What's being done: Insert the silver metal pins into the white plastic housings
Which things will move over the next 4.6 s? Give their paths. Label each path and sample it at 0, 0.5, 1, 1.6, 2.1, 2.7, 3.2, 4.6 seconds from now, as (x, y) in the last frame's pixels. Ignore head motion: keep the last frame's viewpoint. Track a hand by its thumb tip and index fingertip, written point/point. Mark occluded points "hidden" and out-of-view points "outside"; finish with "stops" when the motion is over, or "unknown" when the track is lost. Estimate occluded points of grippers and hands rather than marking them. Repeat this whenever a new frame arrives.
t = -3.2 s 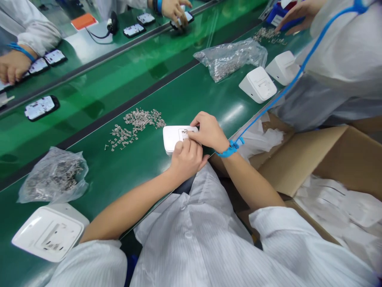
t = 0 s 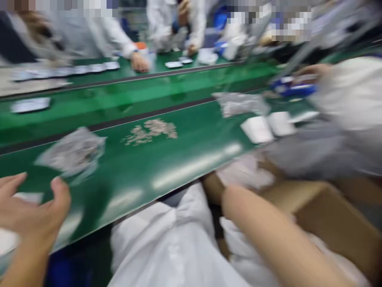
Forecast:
white plastic housing: (257, 129) (257, 129) (257, 129) (225, 138) (185, 155) (179, 156) (179, 156) (182, 153)

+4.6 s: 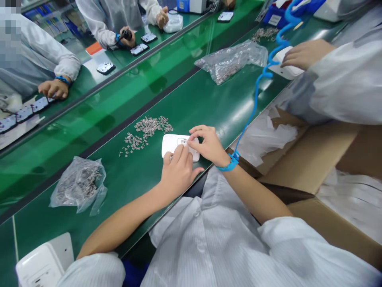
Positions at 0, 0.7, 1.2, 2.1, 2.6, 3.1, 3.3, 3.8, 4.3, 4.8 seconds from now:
white plastic housing: (180, 147) (180, 146) (181, 144) (177, 146) (151, 163) (177, 154) (175, 152) (176, 148) stops
left hand: (202, 166)/(193, 155) (202, 163)/(193, 156) (200, 162)/(196, 153) (204, 166)/(194, 153) (136, 222)/(144, 207) (201, 166)/(195, 159) (195, 166)/(190, 158) (196, 164)/(192, 155) (195, 163)/(191, 154) (194, 161)/(191, 156)

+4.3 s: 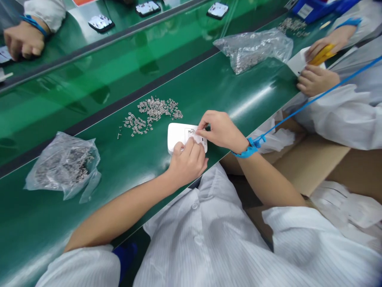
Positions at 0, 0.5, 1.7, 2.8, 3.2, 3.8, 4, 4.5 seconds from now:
white plastic housing: (187, 139) (186, 138) (183, 139) (184, 138) (141, 166) (86, 206) (64, 222) (64, 222)
white plastic housing: (303, 62) (303, 62) (303, 62) (303, 62) (238, 112) (200, 136) (190, 139) (183, 139)
left hand: (206, 156)/(201, 146) (205, 154)/(201, 149) (206, 157)/(205, 140) (205, 156)/(203, 141) (169, 183)/(162, 168) unknown
right hand: (199, 131)/(201, 134) (195, 134)/(202, 129) (204, 139)/(196, 135) (198, 134)/(197, 127) (235, 121)/(240, 111) (198, 155)/(204, 145) (189, 161)/(194, 150) (218, 158)/(218, 157)

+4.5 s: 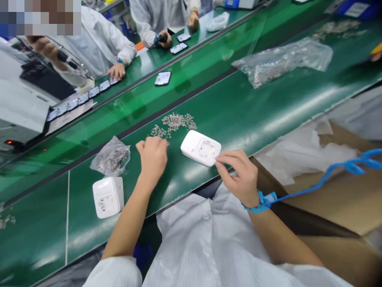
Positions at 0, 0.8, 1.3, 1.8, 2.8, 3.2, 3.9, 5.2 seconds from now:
white plastic housing: (201, 148) (204, 146) (203, 155) (203, 156) (204, 154) (204, 154) (204, 155) (207, 156)
left hand: (164, 146)/(166, 149) (233, 177)/(215, 161) (242, 187)/(222, 164) (238, 181)/(224, 163) (229, 183)/(223, 165) (228, 183)/(221, 162) (233, 188)/(222, 160) (236, 184)/(222, 165)
right hand: (219, 163)/(216, 161) (226, 148)/(225, 150) (212, 147)/(212, 150) (212, 146)/(211, 148) (218, 152)/(210, 152) (218, 152)/(209, 151) (217, 151)/(210, 151) (145, 136)/(148, 139)

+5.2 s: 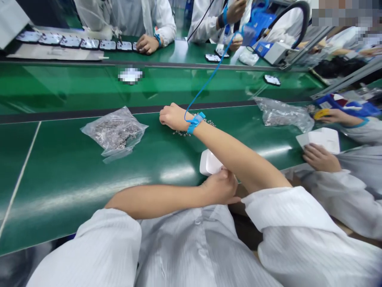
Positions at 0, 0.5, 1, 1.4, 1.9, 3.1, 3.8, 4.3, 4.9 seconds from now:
white plastic housing: (213, 163) (217, 160) (223, 159) (229, 158) (236, 155) (227, 158) (224, 160) stops
left hand: (239, 196)/(228, 176) (238, 191)/(229, 168) (236, 186)/(228, 169) (239, 186)/(230, 168) (242, 184)/(230, 169) (238, 188)/(230, 169) (236, 186)/(229, 170) (235, 185)/(226, 171) (233, 184)/(225, 172)
right hand: (164, 119)/(164, 125) (228, 155)/(229, 157) (225, 156)/(228, 157) (233, 162)/(227, 159) (233, 161)/(228, 159) (229, 158)/(227, 153) (226, 159)/(225, 153) (223, 156)/(223, 153) (220, 153)/(224, 154)

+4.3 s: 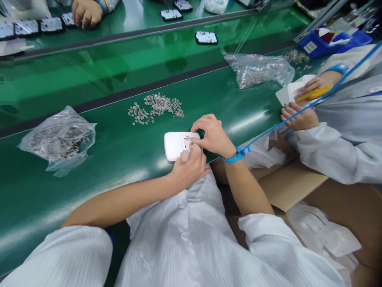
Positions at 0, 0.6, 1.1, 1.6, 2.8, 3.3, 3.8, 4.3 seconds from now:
white plastic housing: (181, 147) (182, 148) (184, 149) (187, 150) (183, 145) (177, 150) (3, 212) outside
white plastic housing: (295, 92) (295, 92) (295, 92) (295, 92) (295, 92) (249, 116) (224, 131) (177, 146)
left hand: (208, 165)/(199, 153) (206, 165)/(198, 154) (206, 166)/(196, 153) (206, 166)/(197, 148) (207, 166)/(198, 147) (199, 169)/(190, 157) (60, 199)/(51, 201) (132, 121)/(133, 123)
right hand: (193, 138)/(192, 135) (188, 136)/(192, 136) (197, 130)/(193, 128) (189, 138)/(187, 133) (187, 135)/(189, 137) (227, 121)/(227, 116) (221, 141)/(223, 137) (179, 160)/(181, 153)

